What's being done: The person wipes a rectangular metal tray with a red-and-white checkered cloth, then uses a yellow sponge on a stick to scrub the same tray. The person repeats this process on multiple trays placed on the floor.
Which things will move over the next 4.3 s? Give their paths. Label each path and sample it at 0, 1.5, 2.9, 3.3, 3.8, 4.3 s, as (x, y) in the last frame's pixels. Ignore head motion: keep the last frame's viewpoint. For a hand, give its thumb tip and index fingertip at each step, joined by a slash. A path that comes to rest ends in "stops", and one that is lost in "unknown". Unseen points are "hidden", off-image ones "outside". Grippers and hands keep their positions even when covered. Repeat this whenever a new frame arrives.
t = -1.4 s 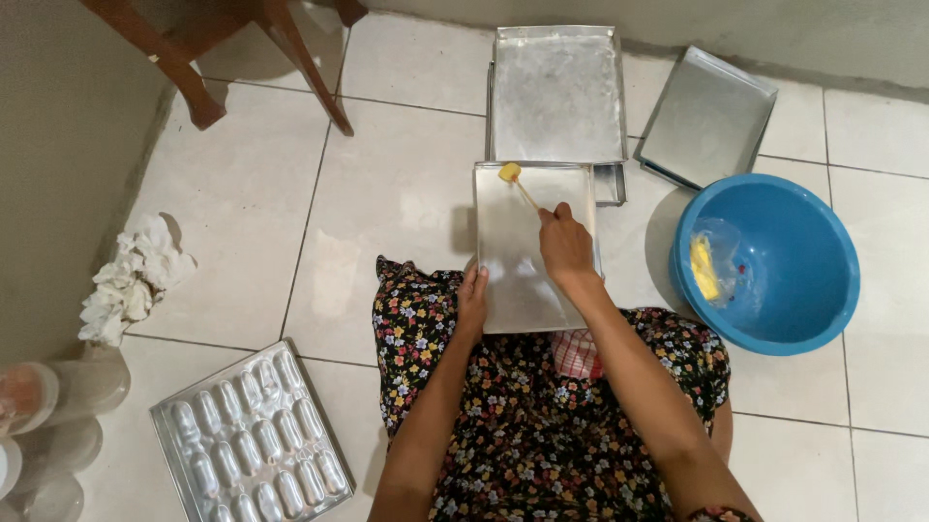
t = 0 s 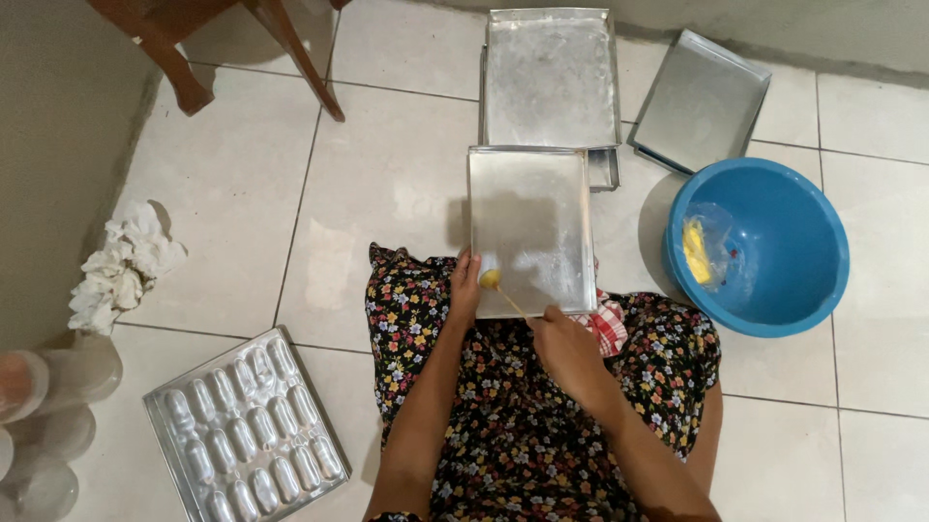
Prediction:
yellow sponge on a stick: (512, 302) (595, 300) (596, 202) (603, 202) (607, 195) (605, 262)
right hand: (531, 333)/(526, 327) (630, 316)/(632, 330) (620, 226)/(617, 237) (627, 232)/(624, 242) (625, 220)/(622, 225) (629, 283)/(626, 292)

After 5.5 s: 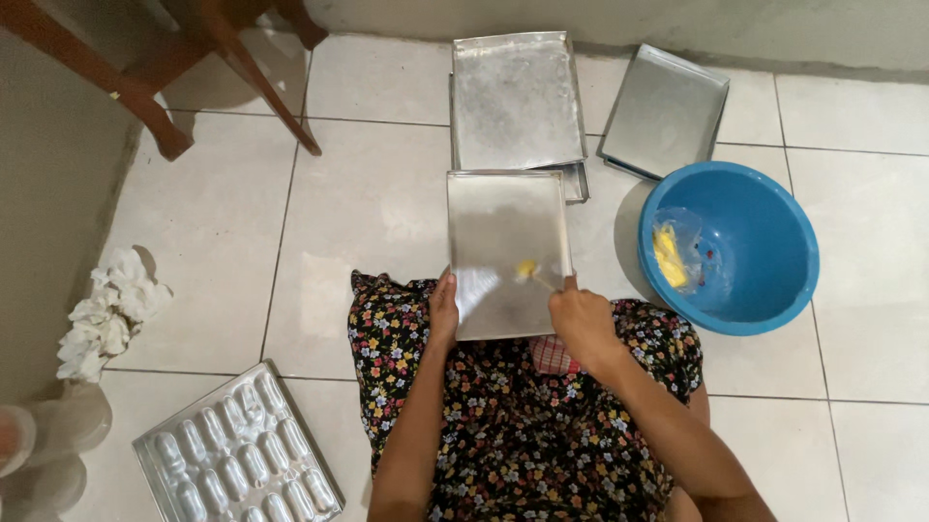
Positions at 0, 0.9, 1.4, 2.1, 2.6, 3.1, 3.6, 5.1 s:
yellow sponge on a stick: (544, 283) (549, 219) (549, 303) (538, 268) (491, 266) (488, 297) (509, 297) (581, 213)
right hand: (563, 305)/(566, 316) (576, 241)/(575, 260) (585, 343)/(567, 319) (570, 303)/(556, 290) (518, 303)/(512, 282) (515, 343)/(505, 318) (531, 339)/(525, 321) (607, 239)/(596, 227)

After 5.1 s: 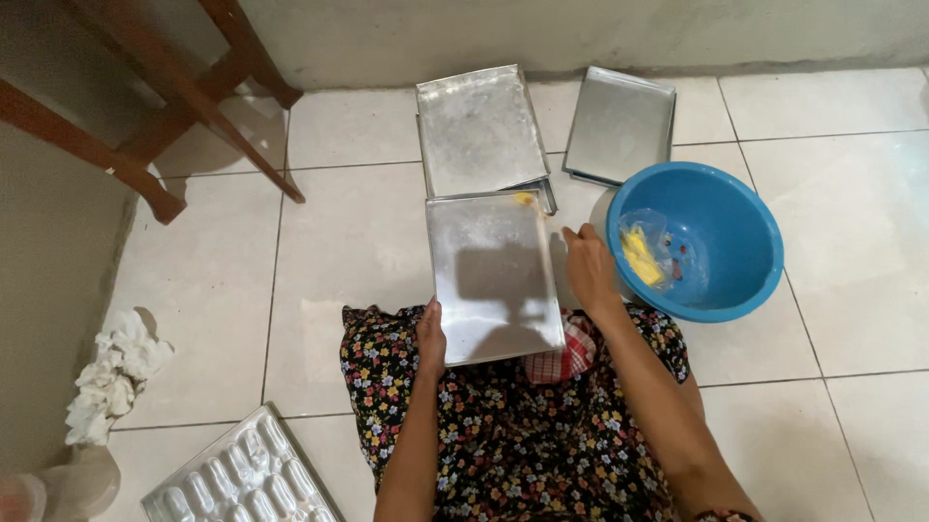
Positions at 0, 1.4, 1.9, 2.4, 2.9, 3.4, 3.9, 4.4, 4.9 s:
rectangular metal tray: (493, 277) (473, 269) (477, 267) (487, 271) stops
yellow sponge on a stick: (549, 223) (563, 321) (474, 362) (480, 329) (468, 221) (520, 284) (460, 244) (472, 224) (529, 217)
left hand: (433, 304)/(436, 294) (419, 305)/(418, 296) (423, 303)/(420, 299) (429, 304)/(430, 295) stops
right hand: (576, 244)/(564, 234) (587, 331)/(591, 343) (515, 386)/(496, 372) (494, 346)/(496, 351) (500, 242)/(491, 236) (562, 296)/(551, 305) (489, 282)/(480, 263) (497, 252)/(494, 244) (551, 254)/(548, 236)

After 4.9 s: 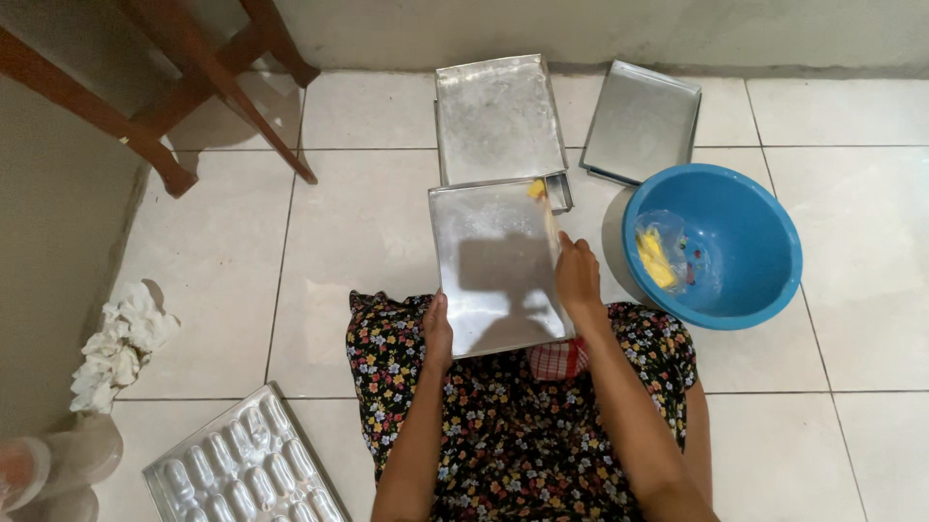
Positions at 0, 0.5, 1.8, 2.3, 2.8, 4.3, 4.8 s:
yellow sponge on a stick: (549, 215) (460, 231) (491, 239) (520, 238) (499, 240) (543, 252) (474, 269)
right hand: (569, 253)/(566, 234) (481, 285)/(476, 253) (512, 287)/(507, 259) (533, 280)/(530, 259) (518, 258)/(520, 271) (555, 300)/(549, 270) (503, 319)/(491, 290)

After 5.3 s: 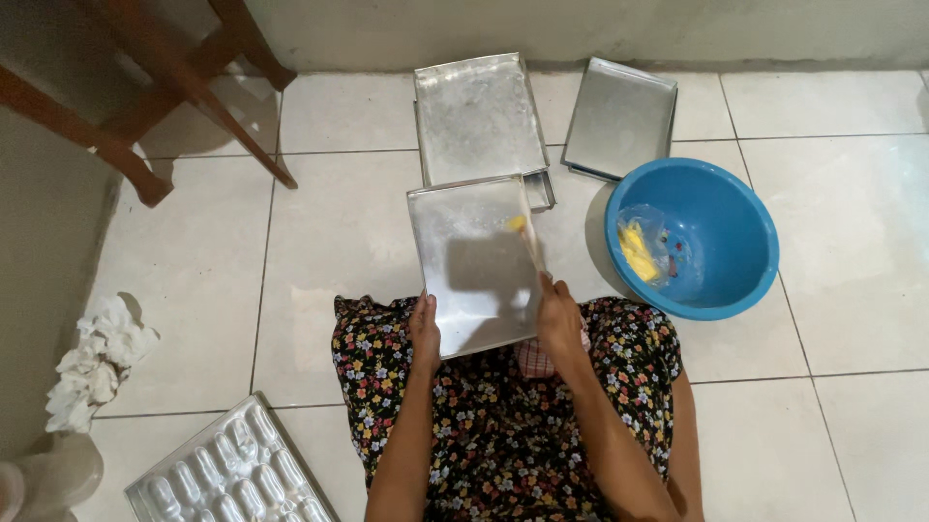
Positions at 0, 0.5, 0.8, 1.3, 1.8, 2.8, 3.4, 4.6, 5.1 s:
yellow sponge on a stick: (531, 251) (458, 276) (517, 249) (541, 258) (548, 323) (555, 312) (566, 347) (514, 228) (532, 287)
right hand: (548, 295)/(546, 270) (484, 322)/(473, 296) (536, 299)/(529, 271) (566, 303)/(560, 280) (577, 375)/(568, 347) (583, 366)/(574, 333) (603, 395)/(587, 362) (538, 265)/(529, 245) (568, 332)/(552, 305)

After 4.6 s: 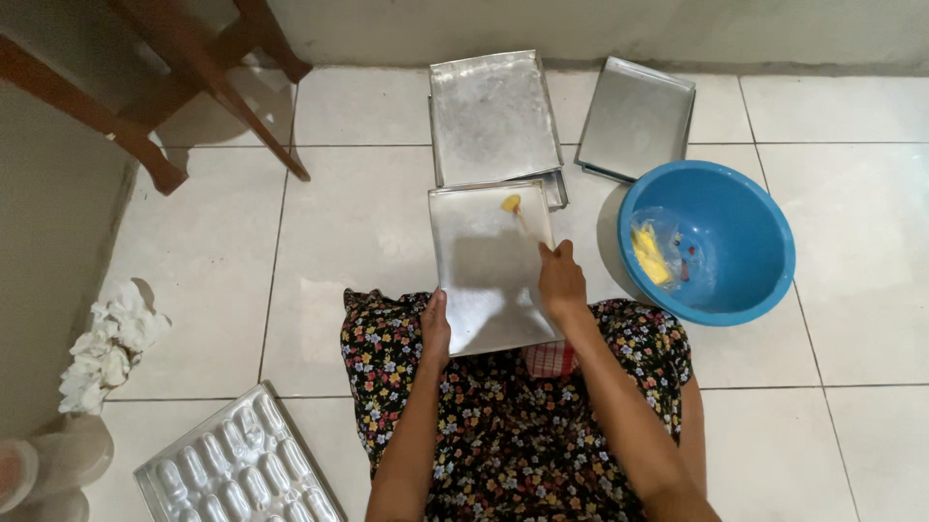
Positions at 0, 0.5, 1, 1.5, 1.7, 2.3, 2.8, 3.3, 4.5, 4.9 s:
yellow sponge on a stick: (528, 228) (544, 288) (545, 289) (542, 247) (534, 227) (506, 323) (480, 243) (485, 354) (547, 357) (516, 353)
right hand: (551, 266)/(542, 246) (580, 335)/(564, 307) (569, 329)/(560, 306) (559, 285)/(554, 268) (553, 266)/(547, 248) (529, 360)/(520, 337) (501, 288)/(492, 263) (522, 406)/(503, 375) (587, 377)/(571, 364) (541, 370)/(531, 363)

